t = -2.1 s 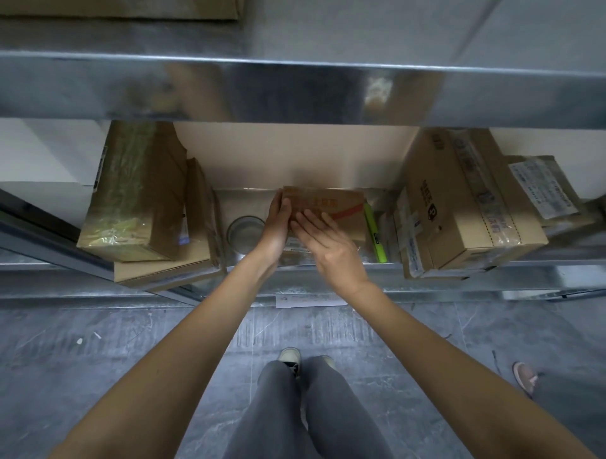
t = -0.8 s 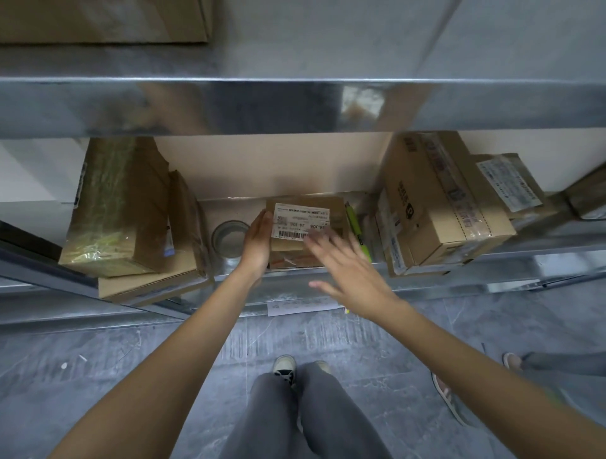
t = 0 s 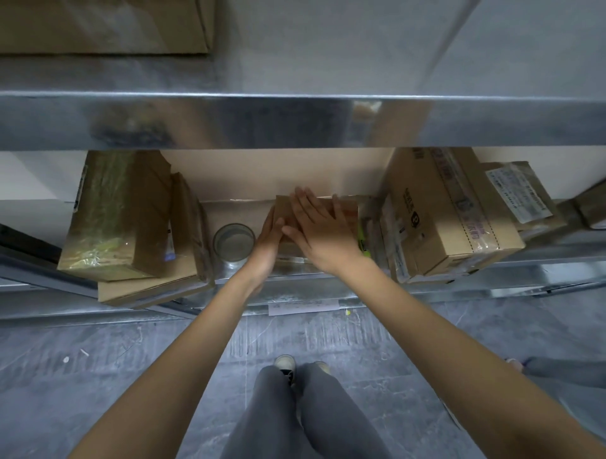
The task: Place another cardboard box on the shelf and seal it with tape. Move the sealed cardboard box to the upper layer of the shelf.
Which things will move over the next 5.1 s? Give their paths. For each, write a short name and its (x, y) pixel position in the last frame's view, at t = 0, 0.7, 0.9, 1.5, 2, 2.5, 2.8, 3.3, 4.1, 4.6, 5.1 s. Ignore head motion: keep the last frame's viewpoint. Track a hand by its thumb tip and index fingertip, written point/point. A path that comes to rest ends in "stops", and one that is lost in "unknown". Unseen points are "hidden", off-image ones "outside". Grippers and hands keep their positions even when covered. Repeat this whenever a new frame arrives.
cardboard box with red print: (316, 230) (317, 239) (317, 242) (312, 235) (312, 245) (332, 316) (361, 363) hidden outside stops
left hand: (286, 215)/(283, 204) (262, 227)/(282, 222) (270, 235)/(279, 227) (272, 231)/(274, 223) (261, 232)/(271, 235) (255, 311)/(251, 286) (232, 361)/(274, 310) unknown
right hand: (286, 227)/(294, 197) (333, 246)/(360, 215) (336, 220)/(346, 217) (290, 277)/(289, 245) (350, 233)/(357, 232) (391, 299)/(387, 270) (456, 371)/(444, 294) unknown

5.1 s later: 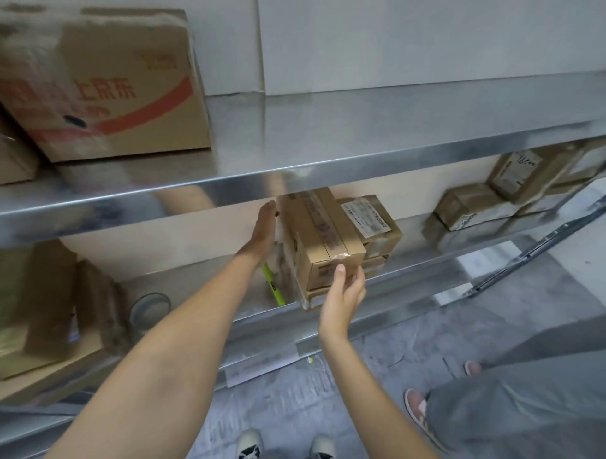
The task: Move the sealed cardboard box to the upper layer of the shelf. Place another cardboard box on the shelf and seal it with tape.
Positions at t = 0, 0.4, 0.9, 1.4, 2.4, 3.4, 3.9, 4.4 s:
long cardboard box with black logo: (321, 235) (316, 236) (231, 259) (219, 288) (219, 290) (210, 292) stops
roll of clear tape: (150, 311) (150, 311) (150, 311) (150, 311) (147, 312) (238, 326) (241, 319) (241, 317)
left hand: (269, 202)/(274, 202) (276, 184)/(277, 186) (154, 246)/(164, 240) (167, 314)/(157, 310) (161, 327)/(162, 317) (238, 338)/(244, 346) (241, 334)/(246, 340) (241, 333)/(243, 343)
right hand: (341, 267)/(360, 265) (330, 264)/(358, 261) (275, 248)/(289, 243) (263, 271)/(266, 279) (255, 266)/(259, 269) (234, 298)/(233, 297) (237, 295)/(238, 304) (228, 291)/(232, 294)

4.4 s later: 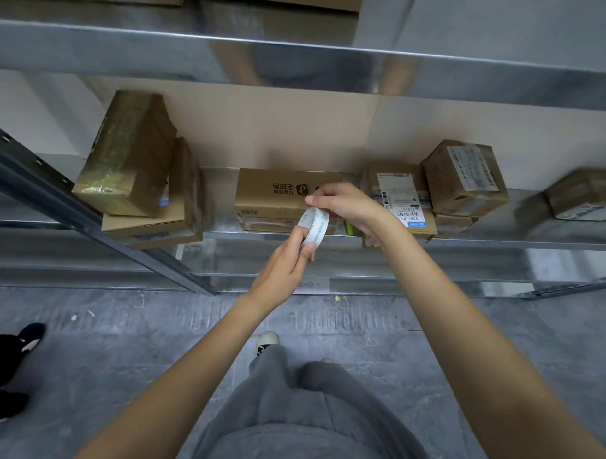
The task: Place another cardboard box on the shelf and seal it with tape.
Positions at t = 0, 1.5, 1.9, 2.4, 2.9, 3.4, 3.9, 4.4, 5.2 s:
roll of clear tape: (312, 228) (305, 226) (298, 224) (300, 221) (296, 220) (299, 219) (304, 219) (292, 216) (280, 225)
left hand: (313, 241)/(312, 251) (312, 233)/(309, 244) (304, 232)/(301, 242) (303, 230)/(301, 241) (303, 230)/(300, 240) (306, 227)/(303, 237) (308, 231)/(304, 241) (287, 208)/(287, 235) (283, 210)/(263, 242)
right hand: (306, 200)/(308, 205) (288, 190)/(293, 192) (281, 187)/(285, 190) (281, 188)/(288, 191) (292, 181)/(290, 191) (293, 179)/(296, 189) (294, 179)/(296, 193) (303, 203)/(296, 204) (297, 215)/(294, 216)

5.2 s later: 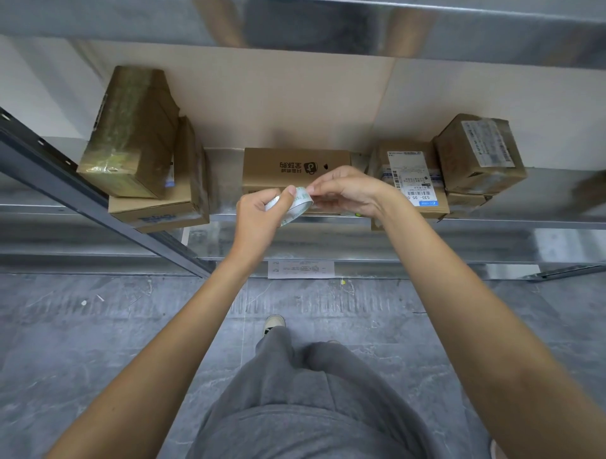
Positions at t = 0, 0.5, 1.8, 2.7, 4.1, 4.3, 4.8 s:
roll of clear tape: (290, 204) (292, 198) (331, 233) (328, 226) (265, 224) stops
left hand: (293, 188)/(273, 221) (291, 174)/(276, 212) (337, 201)/(335, 213) (326, 194)/(329, 198) (291, 177)/(285, 221) stops
right hand: (306, 194)/(304, 195) (311, 184)/(311, 190) (331, 154)/(328, 155) (325, 142)/(320, 144) (338, 171)/(331, 169) (290, 222)/(293, 189) (292, 227)/(314, 182)

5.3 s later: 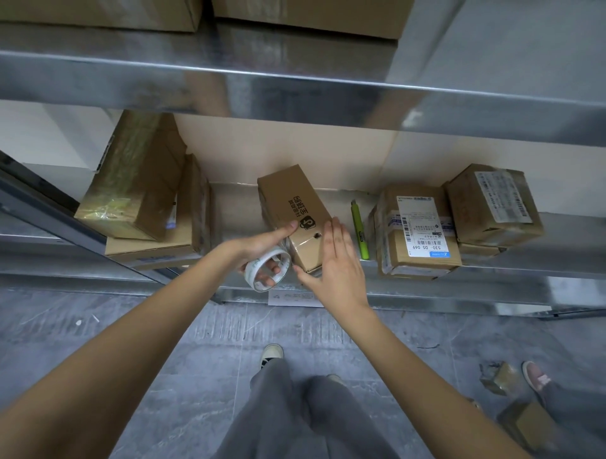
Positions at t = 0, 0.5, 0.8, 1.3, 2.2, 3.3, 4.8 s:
long cardboard box with black logo: (297, 218) (315, 214) (316, 214) (326, 215) (321, 217) (322, 216) (320, 208)
roll of clear tape: (267, 269) (290, 245) (294, 228) (328, 227) (295, 224) (271, 238) (277, 216)
left hand: (300, 224)/(284, 269) (312, 258)/(302, 246) (310, 221)/(289, 214) (306, 231)/(311, 221) (290, 228)/(295, 240) (282, 244)/(293, 254) (280, 216)/(284, 222)
right hand: (294, 263)/(330, 221) (310, 247)/(348, 223) (320, 244)/(351, 225) (334, 249)/(347, 227) (296, 261)/(336, 226) (293, 261)/(300, 232) (287, 250)/(334, 212)

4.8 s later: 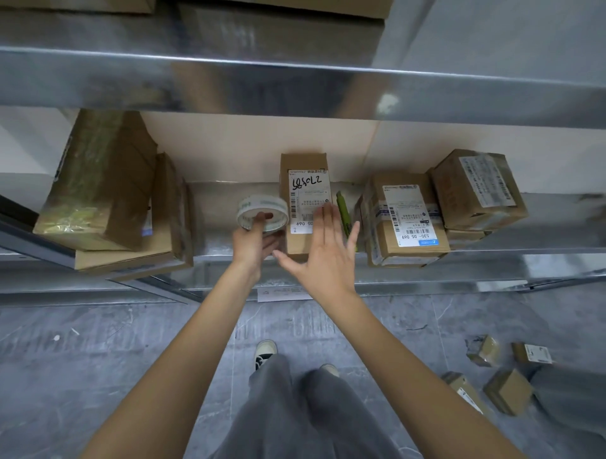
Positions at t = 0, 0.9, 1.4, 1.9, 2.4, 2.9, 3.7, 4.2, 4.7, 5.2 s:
long cardboard box with black logo: (307, 203) (315, 204) (302, 214) (302, 215) (303, 210) (300, 211) (294, 211) (299, 216) stops
roll of clear tape: (262, 214) (273, 224) (294, 220) (280, 222) (285, 220) (254, 244) (292, 218) (303, 218) (301, 221) (298, 225)
left hand: (266, 214)/(269, 219) (281, 226)/(291, 232) (268, 224)/(272, 213) (252, 225)/(260, 209) (265, 225)/(271, 222) (242, 246)/(244, 240) (277, 224)/(278, 214) (307, 209)/(280, 182) (328, 210)/(318, 223) (328, 212)/(320, 229)
right hand: (275, 249)/(321, 207) (304, 234)/(314, 207) (323, 238)/(327, 213) (320, 240)/(319, 217) (276, 256)/(312, 229) (285, 256)/(311, 216) (323, 238)/(319, 207) (321, 239)/(323, 216) stops

